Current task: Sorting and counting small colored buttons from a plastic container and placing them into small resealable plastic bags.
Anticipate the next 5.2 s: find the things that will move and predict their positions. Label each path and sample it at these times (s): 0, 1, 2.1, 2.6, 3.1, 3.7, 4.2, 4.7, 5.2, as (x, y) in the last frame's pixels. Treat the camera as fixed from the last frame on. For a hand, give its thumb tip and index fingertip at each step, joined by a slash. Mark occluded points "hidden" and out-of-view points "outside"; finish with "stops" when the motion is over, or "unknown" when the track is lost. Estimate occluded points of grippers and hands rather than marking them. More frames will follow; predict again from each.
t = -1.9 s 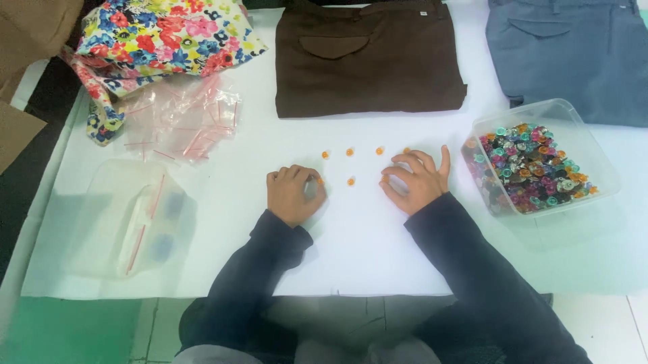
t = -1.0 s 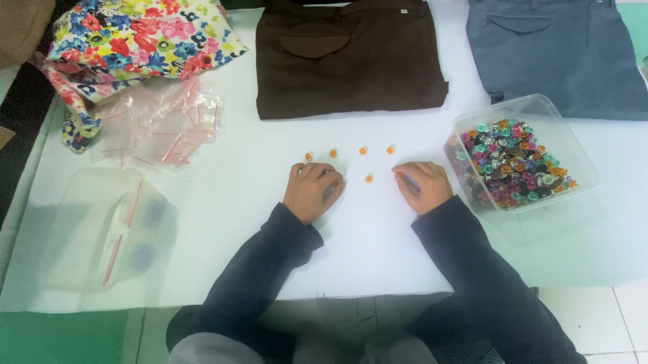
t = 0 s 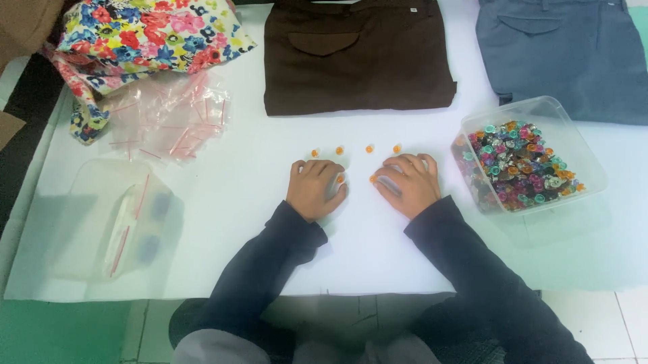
small clear zip bag: hidden hidden hidden hidden (201, 114) (194, 134) (235, 163) (317, 186) (361, 164)
left hand: (344, 186)/(342, 173) (290, 225)/(272, 204) (193, 126)/(175, 110) (198, 127)/(195, 121) (189, 118)/(185, 118) (186, 139)/(196, 123) (235, 168)/(223, 140) (308, 183)/(307, 172) (346, 164)/(337, 168)
right hand: (377, 183)/(378, 176) (314, 231)/(312, 222) (200, 120)/(198, 98) (203, 119)/(203, 111) (196, 109)/(204, 108) (204, 126)/(196, 134) (253, 154)/(242, 155) (340, 195)/(324, 189) (379, 161)/(384, 152)

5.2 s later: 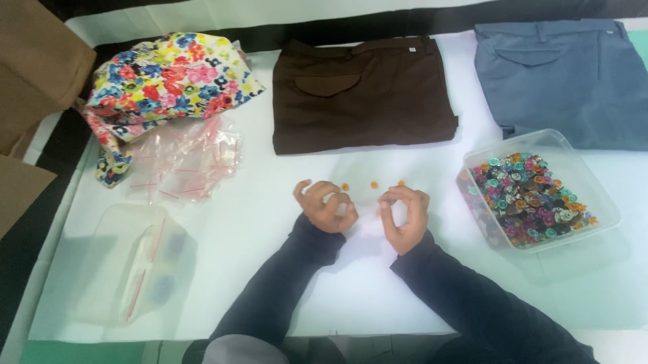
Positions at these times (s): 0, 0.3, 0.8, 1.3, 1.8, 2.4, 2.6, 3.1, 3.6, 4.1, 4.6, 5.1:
small clear zip bag: (364, 202) (358, 196) (362, 191) (358, 197) (357, 198) (356, 199) (356, 199) (357, 198) (357, 197) (358, 196) (344, 194) (279, 166)
left hand: (350, 202)/(343, 205) (348, 193)/(345, 185) (380, 219)/(387, 198) (373, 212)/(373, 195) (372, 207)/(372, 195) (369, 206)/(373, 196) (366, 203)/(371, 196) (366, 205)/(376, 198) (367, 206)/(376, 196) (365, 205)/(376, 197) (360, 203)/(365, 191) (296, 162)/(269, 149)
right hand: (382, 200)/(386, 192) (377, 196)/(383, 190) (377, 204)/(387, 195) (366, 214)/(378, 204) (372, 207)/(376, 199) (375, 205)/(374, 202) (378, 203)/(377, 201) (374, 205)/(377, 205) (372, 208)/(374, 208) (375, 208)/(375, 207) (367, 220)/(363, 203) (342, 230)/(332, 214)

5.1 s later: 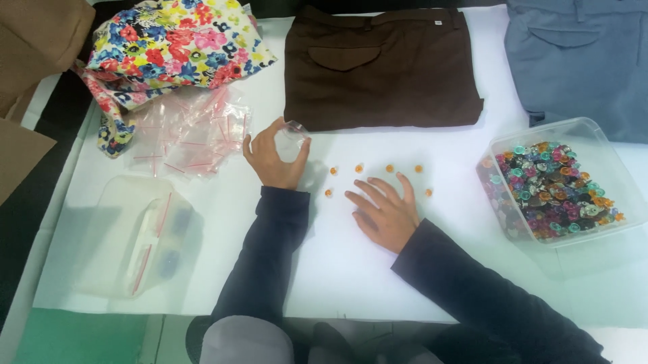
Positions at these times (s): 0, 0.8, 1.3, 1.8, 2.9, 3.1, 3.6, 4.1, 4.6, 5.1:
small clear zip bag: (292, 142) (314, 157) (346, 181) (296, 149) (342, 191) (343, 195) (322, 168) (303, 149) (340, 174) (339, 169)
orange button: (358, 169) (358, 169) (358, 169) (358, 169) (358, 169) (358, 169) (358, 169) (360, 171) (377, 167) hidden
orange button: (328, 192) (334, 190) (361, 179) hidden hidden hidden hidden hidden hidden hidden
left hand: (309, 139)/(281, 123) (327, 153)/(311, 139) (362, 183)/(354, 159) (314, 145)/(285, 128) (337, 180)/(367, 182) (344, 189)/(370, 192) (313, 156)/(340, 146) (327, 152)/(290, 120) (357, 182)/(349, 149) (357, 175)/(341, 141)
right hand: (354, 213)/(345, 195) (335, 195)/(334, 190) (366, 182)/(362, 173) (358, 197)/(350, 184) (377, 189)/(374, 183) (371, 192)/(370, 188) (359, 192)/(357, 175) (345, 198)/(354, 176) (364, 196)/(364, 170) (353, 202)/(354, 164)

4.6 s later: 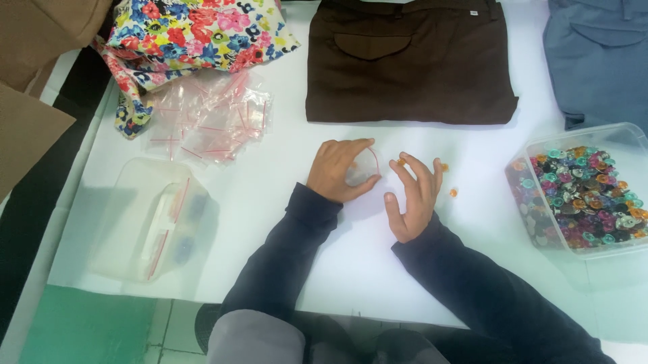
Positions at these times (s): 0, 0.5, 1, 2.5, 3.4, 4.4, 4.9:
small clear zip bag: (361, 167) (360, 161) (302, 136) (370, 167) (392, 137) (391, 149) (387, 149)
orange button: (353, 163) (353, 163) hidden (386, 159) hidden hidden hidden
left hand: (377, 175)/(373, 141) (379, 168)/(365, 133) (318, 130)/(286, 112) (389, 175)/(377, 141) (380, 168)/(383, 152) (389, 182)/(390, 160) (386, 170)/(386, 163)
right hand: (385, 191)/(388, 163) (374, 196)/(377, 157) (344, 192)/(344, 160) (380, 178)/(382, 159) (396, 164)/(408, 148) (396, 164)/(397, 162) (389, 168)/(395, 162)

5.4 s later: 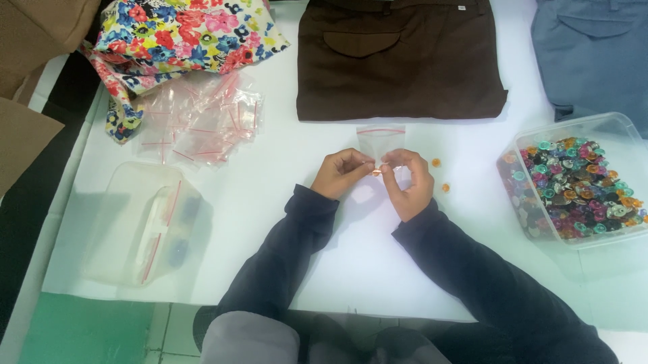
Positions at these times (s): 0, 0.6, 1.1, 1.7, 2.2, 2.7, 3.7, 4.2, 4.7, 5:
small clear zip bag: (380, 149) (382, 161) (376, 163) (375, 166) (370, 170) (369, 170) (369, 169) (373, 171) (378, 179) (383, 183)
orange button: hidden hidden hidden hidden hidden hidden hidden (408, 191) (410, 177) (406, 183)
left hand: (376, 166)/(373, 164) (376, 163)/(375, 154) (372, 167)/(373, 160) (370, 162)/(370, 156) (372, 170)/(361, 140) (393, 177)/(364, 140) (390, 174)/(367, 141) (385, 179)/(377, 148) (392, 192)/(386, 156) (398, 200)/(394, 162)
right hand: (383, 165)/(390, 160) (386, 163)/(390, 164) (393, 160)/(392, 158) (388, 166)/(386, 167) (389, 161)/(391, 163) (389, 161)/(392, 172) (395, 164)/(385, 158) (418, 162)/(407, 158) (411, 181)/(410, 174) (406, 183)/(409, 182)

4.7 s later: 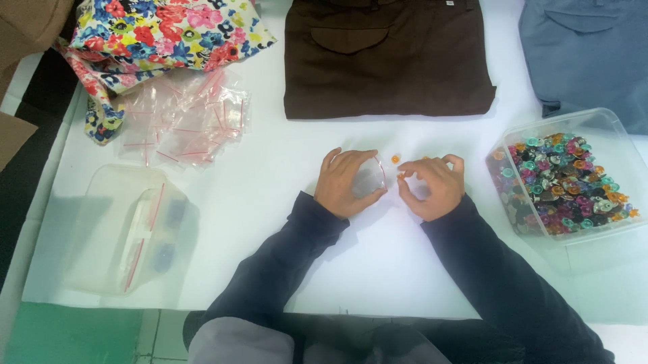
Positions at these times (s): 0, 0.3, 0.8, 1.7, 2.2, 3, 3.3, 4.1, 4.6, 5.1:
small clear zip bag: (369, 177) (373, 181) (361, 172) (380, 187) (380, 190) (339, 163) (373, 178) (371, 175) (348, 164) (357, 167)
orange button: (395, 159) (395, 159) (399, 165) (406, 178) hidden hidden hidden hidden hidden hidden
left hand: (383, 189)/(376, 153) (389, 198)/(384, 159) (385, 186)/(360, 147) (394, 203)/(392, 165) (396, 207)/(393, 167) (357, 159)/(319, 138) (390, 191)/(378, 153) (388, 188)/(373, 153) (370, 166)/(340, 139) (376, 172)/(354, 144)
right hand: (402, 178)/(400, 171) (397, 181)/(400, 180) (397, 175)/(394, 156) (404, 179)/(412, 178) (397, 186)/(399, 185) (424, 163)/(422, 154) (418, 157)/(425, 155) (407, 175)/(405, 172) (431, 176)/(439, 148) (401, 183)/(398, 179)

